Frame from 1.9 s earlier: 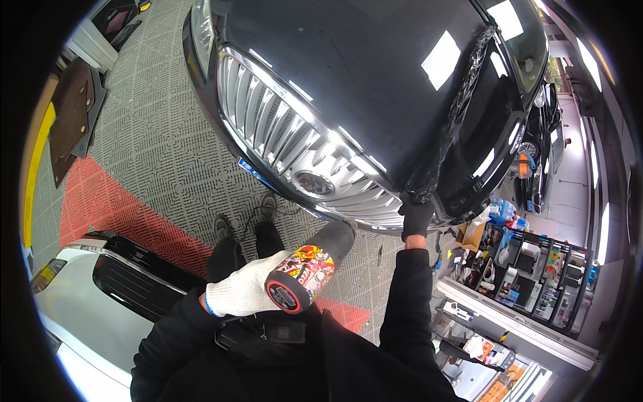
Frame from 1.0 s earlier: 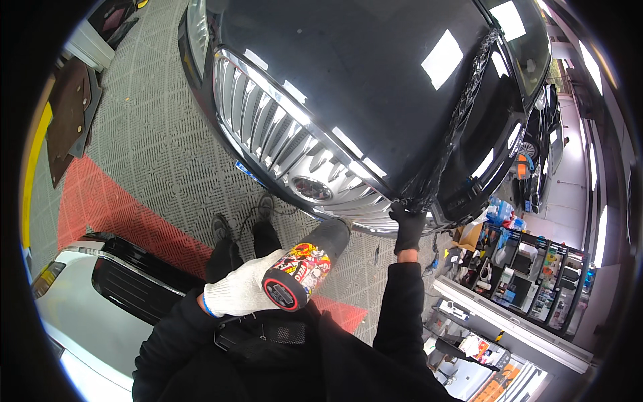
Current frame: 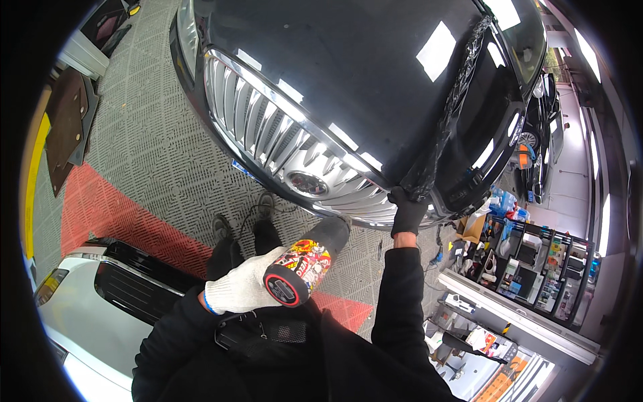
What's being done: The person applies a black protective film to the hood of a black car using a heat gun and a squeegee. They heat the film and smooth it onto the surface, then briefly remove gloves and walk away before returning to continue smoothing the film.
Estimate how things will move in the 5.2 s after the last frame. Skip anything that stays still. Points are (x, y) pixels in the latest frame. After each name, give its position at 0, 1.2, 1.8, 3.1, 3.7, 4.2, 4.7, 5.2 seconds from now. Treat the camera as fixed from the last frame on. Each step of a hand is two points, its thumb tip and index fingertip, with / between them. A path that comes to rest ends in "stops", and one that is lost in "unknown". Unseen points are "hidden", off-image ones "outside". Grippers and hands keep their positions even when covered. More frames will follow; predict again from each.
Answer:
heat gun with colorful stickers: (307, 260) (314, 259) (316, 261) (315, 255) (322, 271) (317, 266) stops
left hand: (294, 300)/(297, 251) (303, 300)/(305, 252) (304, 300)/(304, 258) (305, 295)/(303, 257) (298, 305)/(309, 262) stops
right hand: (396, 186)/(402, 184) (395, 188)/(394, 197) (396, 188)/(395, 197) (399, 193)/(399, 195) (398, 193)/(400, 193) (396, 191)/(399, 187) stops

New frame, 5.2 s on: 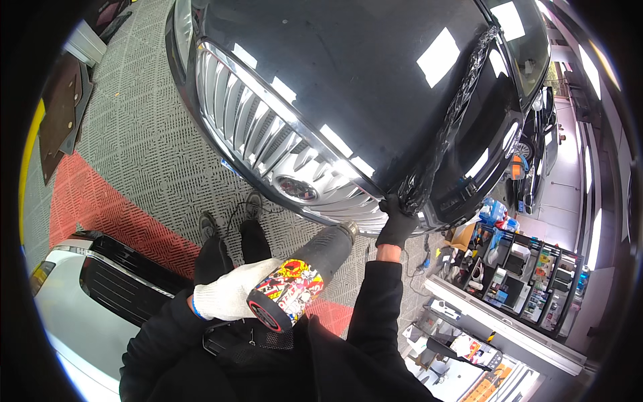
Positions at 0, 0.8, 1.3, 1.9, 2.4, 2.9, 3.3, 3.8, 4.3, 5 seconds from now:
heat gun with colorful stickers: (299, 277) (296, 271) (294, 264) (286, 245) (288, 251) (291, 243) (288, 239) (288, 233) (285, 235) (283, 239)
left hand: (283, 300)/(293, 271) (279, 302)/(288, 264) (273, 305)/(280, 263) (262, 294)/(272, 240) (266, 301)/(277, 244) (265, 294)/(275, 232) (264, 291)/(275, 229) (265, 282)/(272, 222) (254, 286)/(271, 223) (259, 293)/(268, 226)
right hand: (390, 195)/(395, 193) (404, 202)/(407, 193) (402, 175)/(413, 172) (410, 181)/(411, 174) (411, 182)/(411, 175) (416, 167)/(421, 168) (414, 162)/(417, 157) (419, 162)/(419, 156) (403, 173)/(405, 169) (407, 177)/(406, 171)

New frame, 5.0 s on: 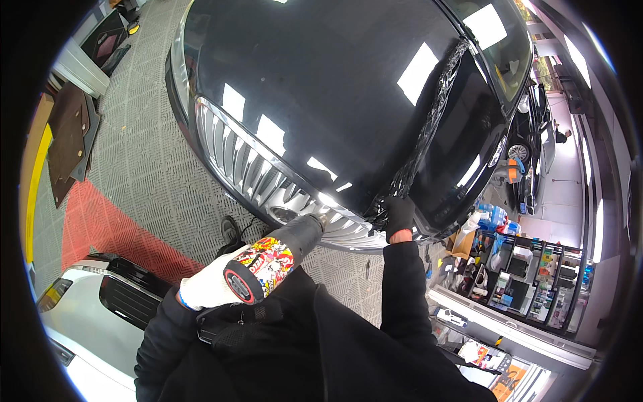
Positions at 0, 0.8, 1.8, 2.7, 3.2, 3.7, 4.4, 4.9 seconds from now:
heat gun with colorful stickers: (273, 258) (284, 251) (284, 253) (276, 252) (274, 255) (266, 266) (256, 280) (256, 273)
left hand: (255, 300)/(262, 249) (266, 294)/(273, 246) (263, 289)/(266, 243) (260, 295)/(265, 245) (258, 298)/(263, 250) (248, 302)/(253, 257) (234, 310)/(244, 268) (232, 284)/(247, 261)
right hand: (386, 198)/(385, 193) (386, 191)/(382, 189) (394, 192)/(390, 184) (375, 202)/(375, 198) (376, 201)/(374, 197) (381, 197)/(378, 192) (384, 197)/(381, 194) (375, 202)/(372, 201)

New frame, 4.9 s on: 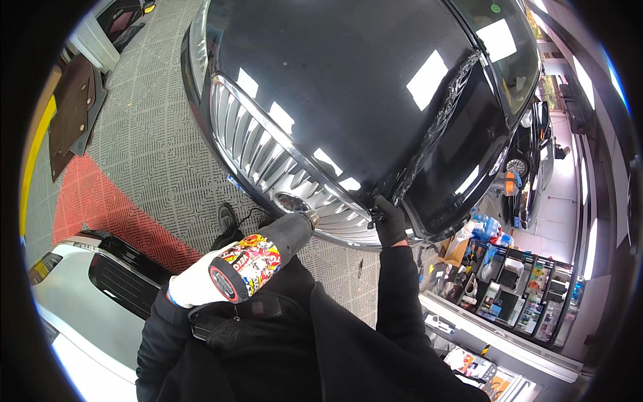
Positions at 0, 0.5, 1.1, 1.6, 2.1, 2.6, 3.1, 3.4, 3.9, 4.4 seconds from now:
heat gun with colorful stickers: (259, 257) (258, 257) (257, 261) (262, 258) (261, 262) (271, 265) (276, 270) (276, 268) (282, 265) (282, 263)
left hand: (234, 265)/(250, 244) (234, 269)/(248, 245) (233, 291)/(245, 249) (235, 279)/(248, 246) (239, 300)/(251, 252) (253, 309)/(265, 271) (257, 307)/(268, 277) (255, 312)/(262, 263) (265, 309)/(270, 260) (266, 307)/(270, 260)
right hand: (380, 198)/(377, 197) (382, 198)/(380, 194) (384, 200)/(378, 196) (383, 205)/(379, 198) (370, 206)/(380, 196) (362, 213)/(369, 206) (360, 205)/(365, 199) (359, 205)/(364, 198) (361, 211)/(364, 204) (351, 213)/(351, 208)

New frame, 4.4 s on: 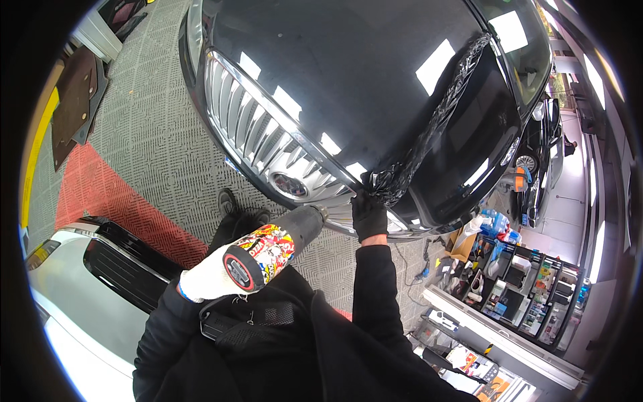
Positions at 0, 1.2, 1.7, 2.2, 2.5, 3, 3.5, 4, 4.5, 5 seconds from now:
heat gun with colorful stickers: (273, 247) (279, 245) (282, 241) (278, 241) (275, 239) (259, 236) (255, 229) (259, 230) (261, 233) (258, 224)
left hand: (254, 295)/(261, 244) (260, 293)/(264, 237) (267, 290)/(268, 234) (263, 289)/(266, 236) (255, 289)/(263, 232) (233, 279)/(253, 229) (227, 271)/(248, 220) (234, 273)/(250, 228) (236, 278)/(252, 227) (235, 273)/(249, 224)
right hand: (353, 198)/(354, 193) (365, 197)/(357, 190) (360, 194)/(355, 200) (357, 185)/(381, 178) (369, 186)/(381, 180) (373, 191)/(382, 184) (376, 195)/(385, 188) (376, 191)/(381, 185) (371, 194)/(378, 186) (355, 204)/(357, 196)

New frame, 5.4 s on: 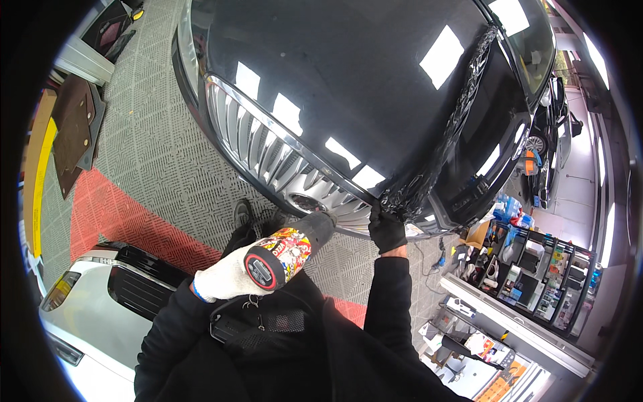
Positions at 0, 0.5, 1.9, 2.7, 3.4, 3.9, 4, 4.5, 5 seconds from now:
heat gun with colorful stickers: (288, 250) (296, 251) (289, 243) (287, 236) (287, 224) (295, 222) (296, 220) (306, 210) (307, 202)
crumpled black car film: (454, 125) (454, 125) (452, 126) (455, 121) (454, 118) (455, 114) stops
left hand: (272, 297)/(278, 245) (279, 297)/(286, 243) (270, 292)/(280, 239) (263, 283)/(278, 229) (266, 276)/(278, 214) (269, 268)/(282, 211) (270, 264)/(284, 209) (278, 251)/(289, 197) (281, 246)/(289, 190)
right hand: (370, 214)/(372, 198) (381, 201)/(377, 202) (388, 200)/(395, 192) (430, 226)/(413, 207) (401, 189)/(400, 185) (401, 186)/(399, 184) (401, 186)/(400, 185) (397, 189)/(398, 187) (403, 179)/(403, 178)

